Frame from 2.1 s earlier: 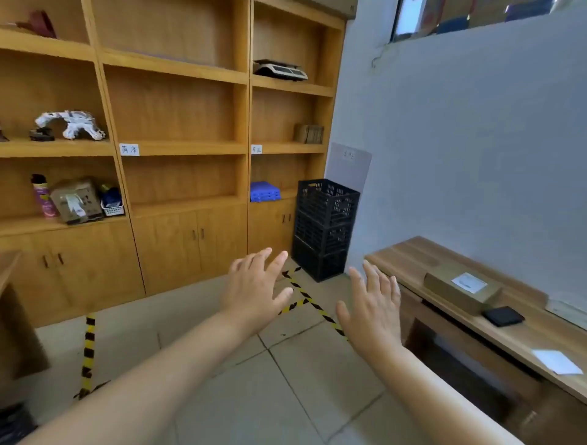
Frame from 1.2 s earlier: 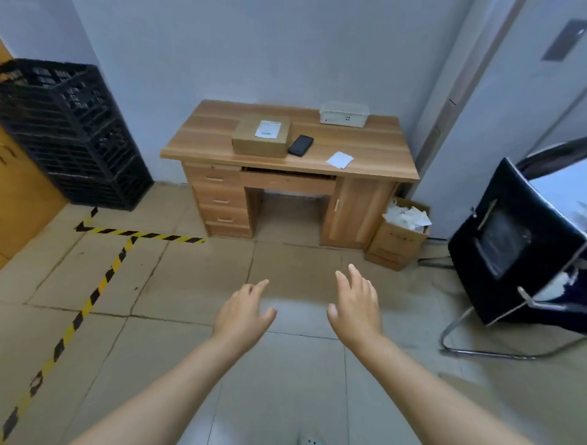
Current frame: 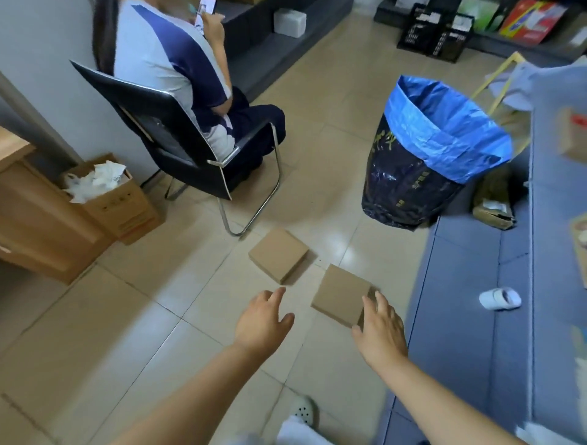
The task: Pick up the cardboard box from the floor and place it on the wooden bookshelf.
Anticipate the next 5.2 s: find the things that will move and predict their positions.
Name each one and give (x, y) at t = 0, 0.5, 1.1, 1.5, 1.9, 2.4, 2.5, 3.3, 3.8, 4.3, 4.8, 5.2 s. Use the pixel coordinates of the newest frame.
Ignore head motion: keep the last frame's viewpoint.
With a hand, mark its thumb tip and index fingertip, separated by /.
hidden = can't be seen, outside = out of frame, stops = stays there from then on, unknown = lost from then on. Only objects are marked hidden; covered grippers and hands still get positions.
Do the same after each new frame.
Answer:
cardboard box labeled 菏泽: (342, 295) (342, 295) (342, 295) (342, 295) (340, 293) (342, 277) (344, 270) (379, 172) (393, 136) (392, 135) (399, 116) (425, 100)
left hand: (291, 307)/(282, 280) (322, 245)/(317, 231) (335, 251)/(331, 243) (328, 277)/(324, 269) (328, 284)/(322, 275) (332, 268)/(323, 258) (333, 261)/(324, 251) (352, 154)/(353, 149) (343, 103)/(358, 108) (356, 69)/(354, 94) (348, 103)/(368, 81) (364, 104)/(366, 80)
right hand: (355, 322)/(366, 292) (377, 274)/(390, 257) (369, 279)/(376, 272) (358, 296)/(364, 289) (351, 295)/(363, 298) (356, 280)/(361, 285) (361, 274)/(364, 278) (414, 173)/(413, 182) (447, 143)/(437, 148) (459, 131)/(437, 151) (441, 142)/(439, 142) (460, 143)/(467, 128)

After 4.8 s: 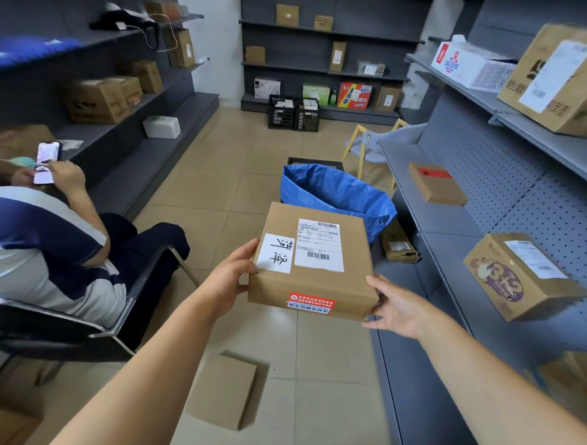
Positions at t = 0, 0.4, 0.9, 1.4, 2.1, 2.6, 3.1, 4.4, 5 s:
cardboard box labeled 菏泽: (312, 261) (333, 239) (348, 217) (224, 320) hidden hidden hidden hidden hidden
left hand: (255, 273)/(268, 241) (273, 267)/(265, 234) (287, 262)/(289, 223) (167, 419)/(153, 363) unknown
right hand: (362, 279)/(357, 270) (380, 277)/(377, 254) (392, 256)/(385, 224) (291, 316)/(269, 286) unknown

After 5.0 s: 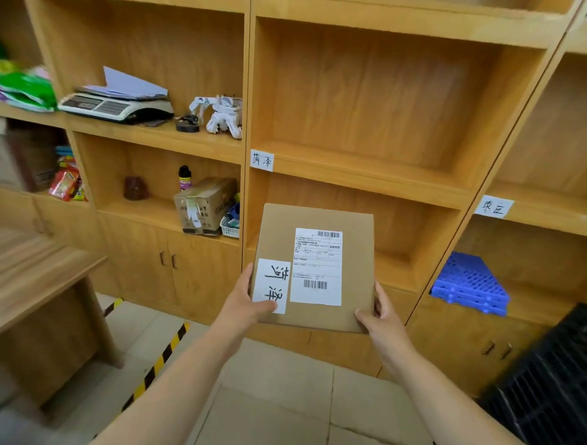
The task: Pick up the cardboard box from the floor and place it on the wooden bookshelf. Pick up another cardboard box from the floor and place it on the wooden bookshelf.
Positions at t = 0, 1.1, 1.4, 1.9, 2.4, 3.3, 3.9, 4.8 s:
cardboard box labeled 菏泽: (315, 268) (311, 173) (312, 153) (300, 158) (300, 168) (307, 166) (319, 165) (319, 165)
left hand: (278, 306)/(257, 263) (271, 165)/(263, 137) (277, 147)/(276, 116) (274, 140)/(270, 120) (270, 136)/(273, 120) (259, 145)/(269, 130) (283, 172)/(294, 164) (334, 261)/(346, 268)
right hand: (356, 312)/(369, 277) (313, 170)/(326, 152) (319, 146)/(331, 130) (309, 137)/(315, 128) (303, 143)/(308, 131) (302, 145)/(319, 132) (311, 177)/(319, 161) (359, 294)/(381, 273)

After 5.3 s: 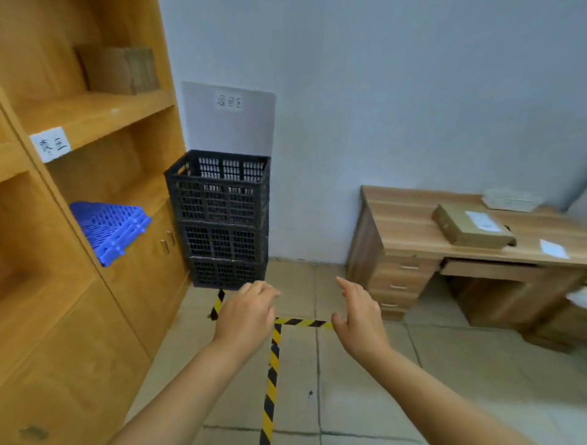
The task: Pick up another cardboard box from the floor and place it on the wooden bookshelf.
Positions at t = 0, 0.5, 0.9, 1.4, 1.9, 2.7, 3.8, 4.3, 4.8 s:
left hand: (268, 309)/(279, 297) (394, 328)/(402, 317) outside outside outside outside outside outside outside
right hand: (335, 311)/(337, 275) (457, 381)/(466, 351) outside outside outside outside outside outside outside

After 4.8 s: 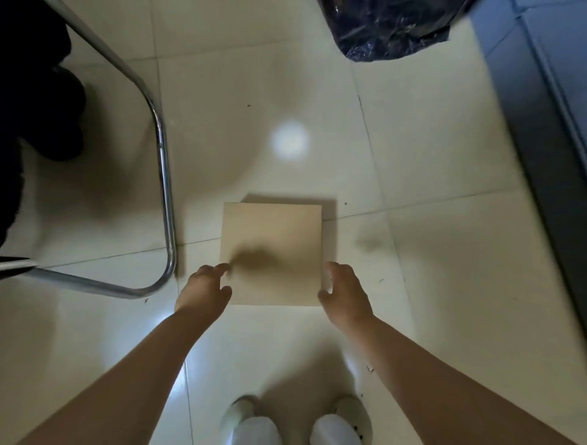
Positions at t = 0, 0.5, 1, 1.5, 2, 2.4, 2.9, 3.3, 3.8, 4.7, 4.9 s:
cardboard box labeled 枣庄: (271, 254) (272, 254) (291, 254) outside hidden hidden hidden hidden hidden hidden hidden
left hand: (224, 286)/(227, 263) (238, 271)/(220, 250) (232, 277)/(233, 259) unknown
right hand: (326, 291)/(324, 270) (309, 277)/(313, 267) (347, 286)/(347, 266) unknown

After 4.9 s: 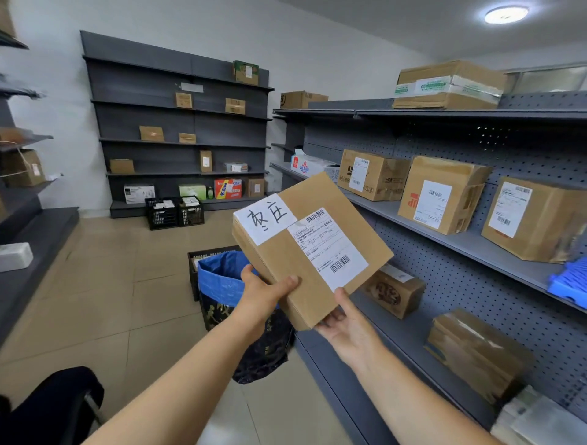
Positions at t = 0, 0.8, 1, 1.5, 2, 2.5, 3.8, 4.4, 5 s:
cardboard box labeled 枣庄: (313, 250) (393, 276) (412, 278) (457, 322) outside hidden hidden hidden hidden
left hand: (295, 277)/(259, 259) (358, 281)/(342, 263) (373, 278)/(362, 261) (406, 303)/(412, 284) outside unknown
right hand: (332, 290)/(321, 287) (441, 307)/(445, 295) (460, 314)/(468, 303) (500, 388)/(515, 379) outside unknown

